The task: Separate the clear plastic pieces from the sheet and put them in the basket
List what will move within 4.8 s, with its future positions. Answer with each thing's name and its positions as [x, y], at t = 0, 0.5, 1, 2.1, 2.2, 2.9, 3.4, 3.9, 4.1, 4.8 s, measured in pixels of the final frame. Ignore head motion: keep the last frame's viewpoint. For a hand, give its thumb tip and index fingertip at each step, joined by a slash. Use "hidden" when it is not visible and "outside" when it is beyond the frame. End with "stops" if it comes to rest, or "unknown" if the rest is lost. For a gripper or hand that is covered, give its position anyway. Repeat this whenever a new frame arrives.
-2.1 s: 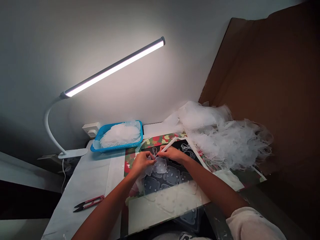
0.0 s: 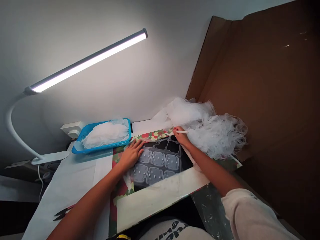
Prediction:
white craft knife: [181, 132] [182, 146] [182, 161] [190, 145] [186, 144] [186, 146] [173, 157] [169, 164] [184, 149] [176, 141]
clear plastic sheet of molded pieces: [156, 167] [152, 162] [150, 160] [153, 162] [153, 161] [158, 160] [153, 161] [152, 160] [155, 160] [158, 162]
left hand: [142, 151]/[144, 143] [163, 176]/[168, 164] unknown
right hand: [173, 130]/[176, 132] [171, 148]/[173, 150] [171, 163]/[174, 166] [176, 148]/[179, 152] [174, 148]/[177, 151] [174, 146]/[176, 149] [162, 159]/[163, 162] [162, 160]/[161, 162] [173, 146]/[171, 148] [165, 147]/[168, 150]

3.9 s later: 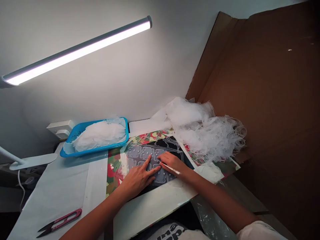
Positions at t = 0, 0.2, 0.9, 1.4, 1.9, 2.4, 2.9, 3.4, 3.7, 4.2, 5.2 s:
white craft knife: [170, 168] [185, 151] [177, 143] [178, 141] [163, 157] [164, 159] [178, 148] [160, 164] [155, 167] [181, 150] [164, 137]
clear plastic sheet of molded pieces: [151, 163] [155, 163] [158, 165] [156, 163] [153, 168] [152, 167] [156, 166] [152, 169] [151, 170] [156, 168] [157, 166]
stack of clear plastic pieces: hidden hidden [153, 164] [151, 175] hidden hidden hidden hidden hidden [133, 170] [148, 168]
left hand: [154, 176]/[159, 167] [153, 177]/[159, 168] [161, 156]/[159, 158] [149, 173]/[151, 173] [144, 167]/[146, 160] [144, 172]/[148, 161] [143, 172]/[147, 162] [143, 173]/[146, 161] [143, 173]/[146, 161] [146, 158]/[146, 159] [141, 171]/[142, 171]
right hand: [162, 163]/[161, 165] [173, 149]/[172, 150] [165, 149]/[169, 152] [169, 145]/[171, 148] [152, 159]/[155, 162] [153, 160]/[153, 162] [166, 148]/[167, 151] [151, 162]/[150, 163] [148, 159]/[147, 161] [165, 148]/[167, 152] [153, 142]/[158, 144]

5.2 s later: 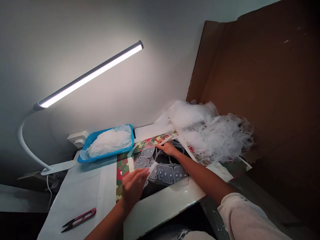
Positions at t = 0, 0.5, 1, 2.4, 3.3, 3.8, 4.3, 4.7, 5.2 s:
white craft knife: [166, 140] [167, 143] [167, 144] [168, 164] [172, 155] [173, 167] [190, 167] [214, 164] [188, 166]
clear plastic sheet of molded pieces: [160, 168] [154, 169] [152, 171] [149, 160] [149, 160] [149, 160] [149, 160] [149, 160] [155, 168]
stack of clear plastic pieces: [151, 170] [128, 175] [125, 182] [144, 172] [146, 175] [143, 179] [139, 185] [111, 142] hidden
left hand: [145, 172]/[147, 172] [119, 173]/[118, 175] [116, 174]/[117, 177] [146, 163]/[145, 158] [149, 166]/[146, 162] [146, 166]/[145, 163] [145, 166]/[145, 159] [117, 132]/[117, 130] [140, 164]/[144, 159]
right hand: [156, 145]/[161, 147] [157, 148]/[159, 149] [157, 147]/[160, 149] [152, 166]/[156, 170] [158, 156]/[160, 162] [156, 167]/[159, 171] [170, 159]/[171, 162] [197, 156]/[196, 158] [173, 164]/[175, 167]

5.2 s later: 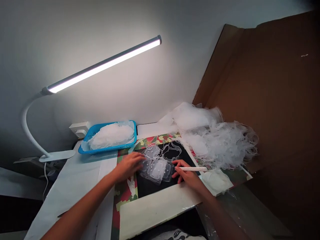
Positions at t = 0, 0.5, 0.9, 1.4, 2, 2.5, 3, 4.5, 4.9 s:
white craft knife: [191, 169] [230, 165] [159, 162] [160, 163] [176, 141] [165, 144] [163, 139] [198, 176] [196, 175]
clear plastic sheet of molded pieces: [159, 167] [166, 172] [158, 176] [158, 176] [162, 175] [162, 175] [162, 173] [162, 156] [160, 156]
bunch of clear plastic pieces: hidden hidden hidden hidden [157, 146] [150, 160] [143, 162] hidden hidden
left hand: [142, 161]/[146, 156] [145, 182]/[149, 172] [150, 180]/[151, 170] [149, 179]/[152, 171] [149, 162]/[151, 163] [153, 161]/[152, 149] [145, 161]/[145, 152] [171, 184]/[174, 173] [171, 184]/[176, 173]
right hand: [176, 164]/[177, 168] [203, 160]/[207, 166] [149, 165]/[150, 166] [149, 166]/[151, 168] [162, 142]/[164, 145] [152, 151]/[155, 154] [154, 142]/[158, 145] [184, 173]/[186, 176] [182, 173]/[182, 175]

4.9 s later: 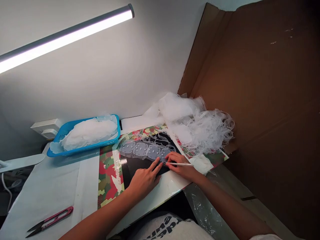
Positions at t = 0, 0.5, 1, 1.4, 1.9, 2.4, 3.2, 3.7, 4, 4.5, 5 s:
white craft knife: [180, 164] [174, 173] [206, 158] [194, 161] [183, 145] [192, 146] [187, 178] [193, 156] [182, 156] [180, 161] [196, 149]
clear plastic sheet of molded pieces: [145, 150] [146, 150] [144, 149] [144, 148] [144, 147] [156, 150] [155, 149] [155, 149] [153, 149] [153, 148] [151, 147]
bunch of clear plastic pieces: hidden hidden hidden hidden hidden [135, 158] [144, 168] [141, 163] [137, 172] [136, 173] [134, 173]
left hand: [158, 176]/[162, 164] [156, 177]/[161, 164] [159, 169]/[161, 161] [169, 153]/[165, 158] [162, 157]/[162, 160] [132, 154]/[131, 158] [143, 159]/[141, 161] [148, 161]/[148, 163] [157, 170]/[165, 160] [155, 170]/[164, 160] [154, 171]/[164, 161]
right hand: [167, 164]/[168, 166] [166, 164]/[163, 165] [188, 150]/[189, 156] [176, 157]/[178, 161] [173, 148]/[174, 152] [182, 147]/[185, 151] [161, 171]/[162, 177] [176, 154]/[178, 159] [171, 159]/[173, 162] [171, 160]/[172, 163] [183, 144]/[182, 147]

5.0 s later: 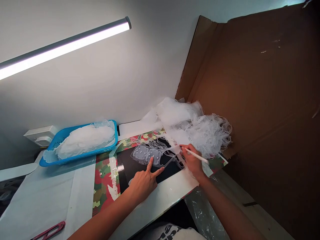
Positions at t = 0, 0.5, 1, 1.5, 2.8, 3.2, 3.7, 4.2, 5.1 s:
white craft knife: [195, 155] [189, 170] [181, 148] [181, 150] [186, 193] [180, 157] [185, 162] [166, 162] [164, 171]
bunch of clear plastic pieces: [131, 182] [150, 162] [155, 163] [137, 164] [142, 179] [133, 175] [121, 181] [119, 185] [117, 188]
left hand: [153, 180]/[163, 168] [166, 152]/[163, 161] [165, 158]/[165, 161] [133, 163]/[132, 166] [143, 167]/[141, 170] [140, 168]/[139, 171] [139, 177]/[152, 163] [136, 181]/[150, 165] [136, 181]/[150, 166]
right hand: [182, 150]/[181, 153] [174, 163]/[175, 168] [168, 151]/[173, 154] [174, 150]/[175, 152] [157, 185]/[160, 190] [165, 157]/[169, 161] [174, 164]/[175, 167] [155, 165]/[156, 167] [157, 159]/[152, 160]

